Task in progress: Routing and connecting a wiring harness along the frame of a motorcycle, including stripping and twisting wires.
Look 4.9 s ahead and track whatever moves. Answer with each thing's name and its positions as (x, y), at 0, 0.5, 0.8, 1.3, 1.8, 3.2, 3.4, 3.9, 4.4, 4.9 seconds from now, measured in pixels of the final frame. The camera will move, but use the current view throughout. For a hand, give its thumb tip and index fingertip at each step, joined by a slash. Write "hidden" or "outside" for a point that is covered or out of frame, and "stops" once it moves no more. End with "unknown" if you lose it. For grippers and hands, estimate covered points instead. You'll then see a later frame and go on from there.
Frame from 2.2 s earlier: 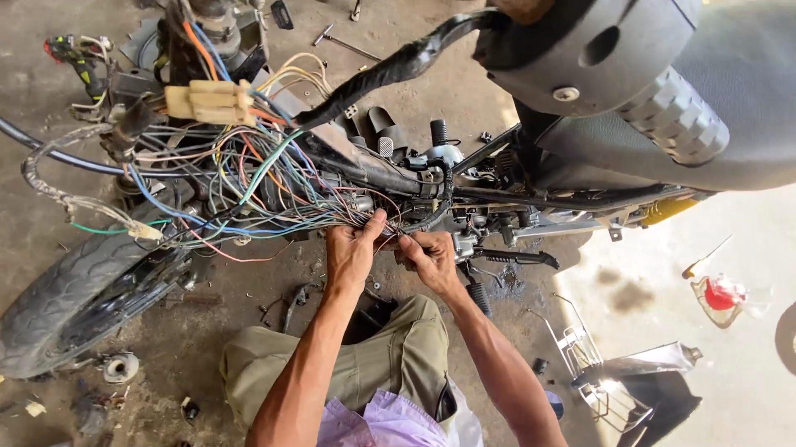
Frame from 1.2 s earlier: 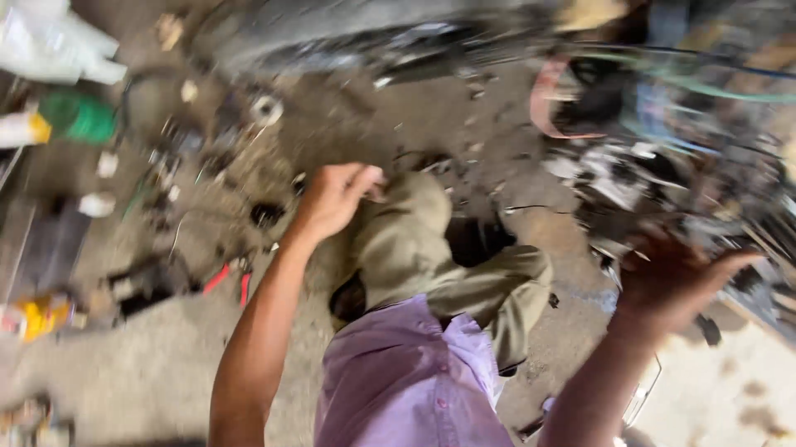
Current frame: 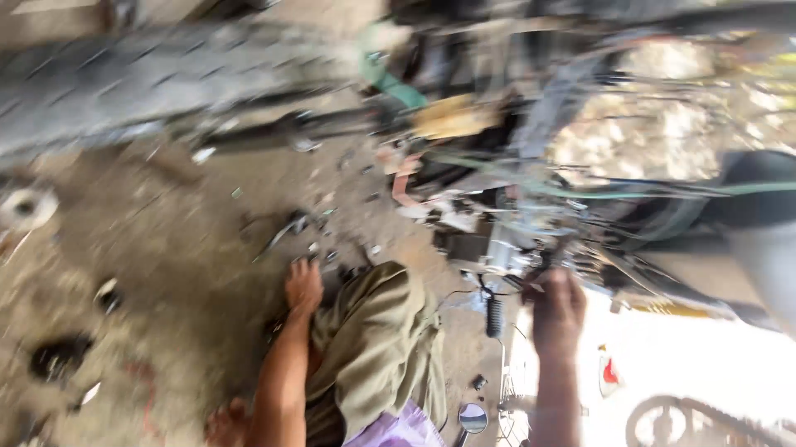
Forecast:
black-taped wiring harness with coloured wires: (547, 255) (505, 220) (489, 219) (495, 217) (523, 236) (545, 265) (539, 265) (545, 265) (550, 265) (558, 268)
flat metal cutting blade: hidden (253, 294) (387, 321) hidden hidden (654, 340) (649, 329) (607, 292) (596, 260) (591, 272)
left hand: (321, 284)/(315, 263) (270, 289)/(259, 290) (384, 354)/(371, 332) (644, 278)/(636, 248) (643, 291)/(663, 257) (639, 328)/(663, 311) (631, 321)/(660, 307) (604, 308)/(618, 274) (583, 305)/(615, 254) (584, 302)/(605, 260)
right hand: (554, 273)/(542, 285) (547, 223)/(499, 221) (533, 215)/(522, 217) (552, 221)/(535, 231) (588, 238)/(568, 237) (601, 258)/(582, 257) (597, 257)/(574, 260) (604, 258)/(581, 256) (607, 259)/(588, 257) (618, 261)/(597, 251)

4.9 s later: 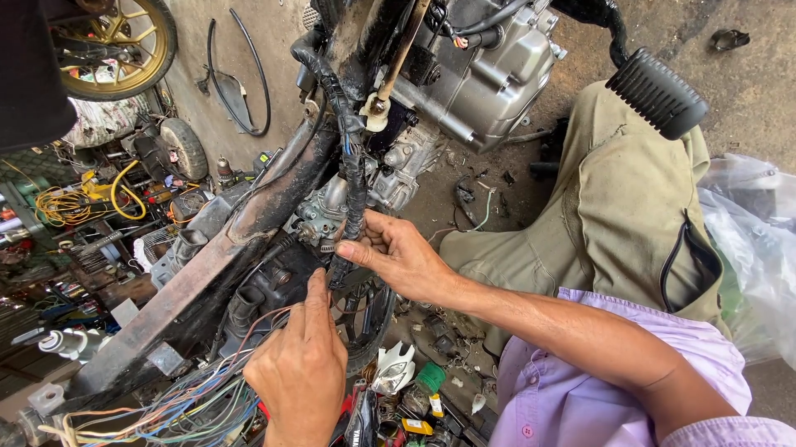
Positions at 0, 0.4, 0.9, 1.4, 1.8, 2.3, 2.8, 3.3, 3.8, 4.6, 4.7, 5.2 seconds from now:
black-taped wiring harness with coloured wires: (338, 269) (339, 263) (344, 261) (345, 262) (344, 261) (343, 265) (345, 265) (346, 261) (327, 255) (331, 274) (331, 268) (329, 277)
flat metal cutting blade: (327, 276) (328, 272) (315, 297) (332, 273) (334, 269) (331, 276) (334, 274) (331, 277) hidden hidden hidden hidden
left hand: (319, 309)/(311, 271) (318, 327)/(313, 272) (311, 325)/(303, 288) (324, 303)/(316, 264) (327, 308)/(319, 264) (323, 311)/(315, 268) (328, 318)/(319, 270) (326, 327)/(316, 285) (327, 362)/(324, 346) (342, 293)/(315, 258) (330, 298)/(315, 268) (306, 314)/(307, 285)
right hand: (344, 250)/(341, 244) (343, 245)/(343, 240) (350, 243)/(344, 231) (351, 245)/(345, 234) (351, 245)/(345, 234) (350, 246)/(344, 236) (349, 248)/(351, 244) (352, 245)/(346, 236) (333, 285)/(361, 257) (349, 282)/(365, 279) (349, 285)/(361, 281) (352, 296)/(363, 292)

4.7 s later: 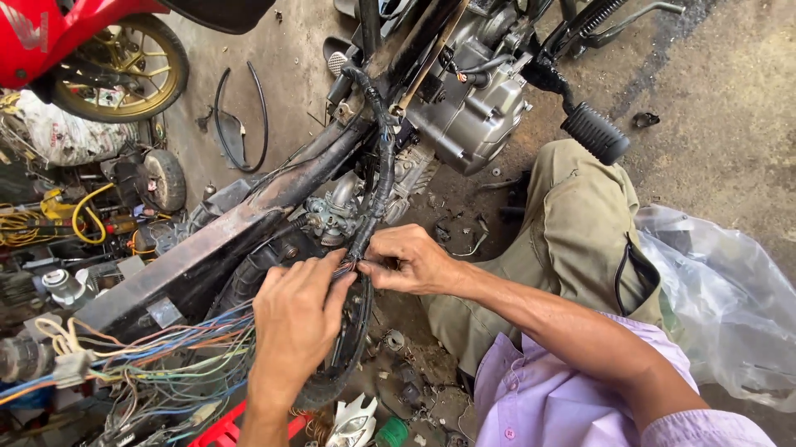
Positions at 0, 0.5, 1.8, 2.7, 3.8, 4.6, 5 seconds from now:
black-taped wiring harness with coloured wires: (353, 255) (350, 263) (356, 289) (358, 278) (351, 261) (356, 265) (360, 280)
left hand: (349, 278)/(340, 251) (327, 291)/(331, 270) (340, 311)/(346, 292) (341, 325)/(338, 295) (333, 290)/(335, 267) (350, 298)/(338, 261) (345, 314)/(345, 274)
right hand: (366, 273)/(376, 271) (367, 280)/(377, 279) (375, 307)/(400, 295) (358, 305)/(357, 294) (357, 290)/(374, 287) (364, 287)/(376, 283) (384, 290)/(406, 273)

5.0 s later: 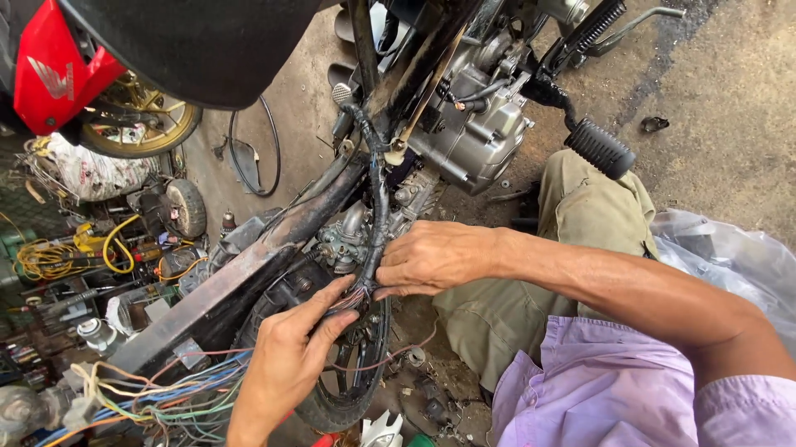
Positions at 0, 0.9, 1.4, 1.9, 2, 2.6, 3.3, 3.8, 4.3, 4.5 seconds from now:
black-taped wiring harness with coloured wires: (362, 288) (353, 288) (355, 325) (357, 348) (354, 341) (348, 341) (329, 292) (330, 296) (328, 305) (327, 304)
left hand: (349, 323)/(347, 283) (336, 323)/(334, 288) (363, 355)/(344, 314) (357, 392)/(344, 343) (356, 389)/(341, 342) (327, 373)/(331, 345) (308, 309)/(319, 326) (334, 335)/(321, 320) (322, 325)/(306, 317) (312, 328)/(302, 317)
right hand: (386, 296)/(407, 279) (376, 304)/(374, 276) (374, 335)/(399, 317) (396, 349)/(408, 329) (395, 340)/(408, 320) (404, 301)/(413, 298) (344, 310)/(352, 308) (365, 288)/(332, 284) (308, 309)/(333, 272) (309, 314)/(345, 274)

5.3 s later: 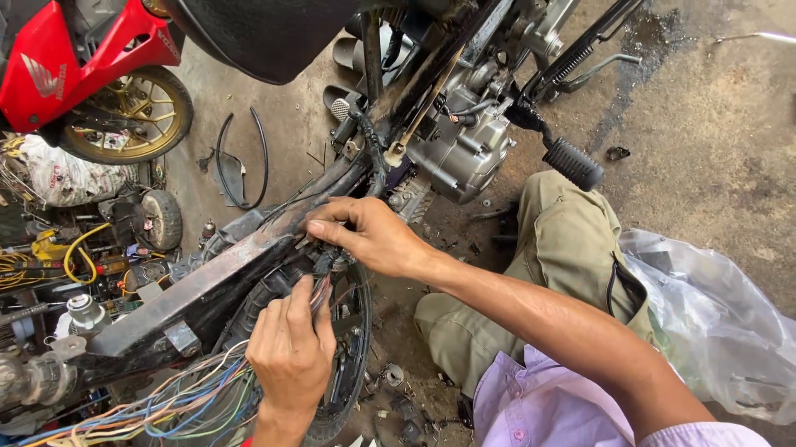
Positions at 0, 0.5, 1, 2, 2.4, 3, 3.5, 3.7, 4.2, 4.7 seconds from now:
black-taped wiring harness with coloured wires: (327, 263) (329, 251) (411, 162) (332, 169) (330, 196) (354, 223) (362, 228) stops
flat metal cutting blade: hidden hidden (334, 330) (321, 357) (314, 371) (345, 194) (359, 205) (363, 201) (365, 208) (348, 214)
left hand: (321, 296)/(304, 276) (277, 314)/(270, 284) (342, 337)/(344, 340) (364, 326)/(357, 323) (318, 374)/(317, 368) (342, 213)/(337, 185) (353, 226)/(349, 198) (356, 227)/(353, 198) (361, 240)/(357, 205) (346, 241)/(342, 209)
right hand: (315, 229)/(307, 231) (351, 262)/(338, 247) (426, 153)/(424, 164) (370, 164)/(372, 169) (376, 135)/(377, 157) (360, 167)/(374, 193) (365, 179)/(386, 204) stops

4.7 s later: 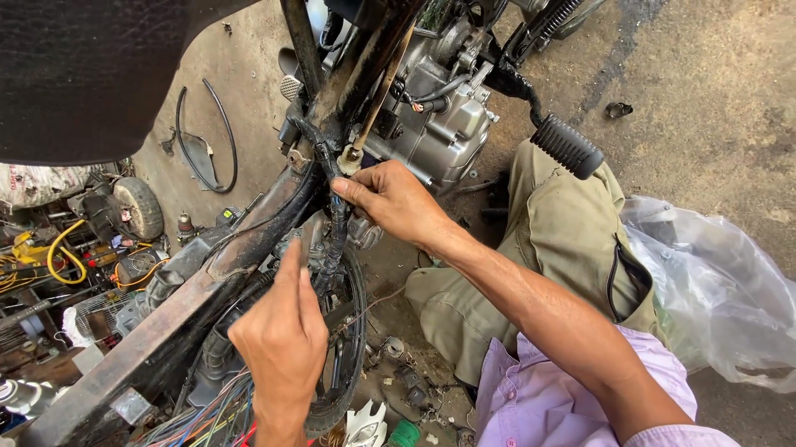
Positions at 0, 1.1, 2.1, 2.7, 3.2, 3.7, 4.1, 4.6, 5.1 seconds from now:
black-taped wiring harness with coloured wires: (335, 251) (339, 243) (337, 252) (340, 249) (347, 237) (342, 244) (337, 237) (346, 232) (335, 245)
flat metal cutting blade: (305, 242) (330, 229) (281, 237) (308, 200) (324, 219) (318, 222) (308, 228) (341, 239) (304, 208)
left hand: (304, 275)/(296, 238) (324, 273)/(320, 229) (289, 266)/(276, 246) (308, 226)/(301, 197) (324, 247)/(313, 215) (322, 259)/(314, 229) (308, 263)/(293, 233) (332, 269)/(330, 232) (308, 246)/(291, 208)
right hand: (336, 188)/(361, 219) (339, 185)/(366, 217) (358, 215)/(347, 191) (360, 214)/(360, 210) (376, 213)/(362, 197) (373, 207)/(379, 207) (343, 209)/(375, 231) (364, 203)/(360, 215) (361, 207)/(365, 215)

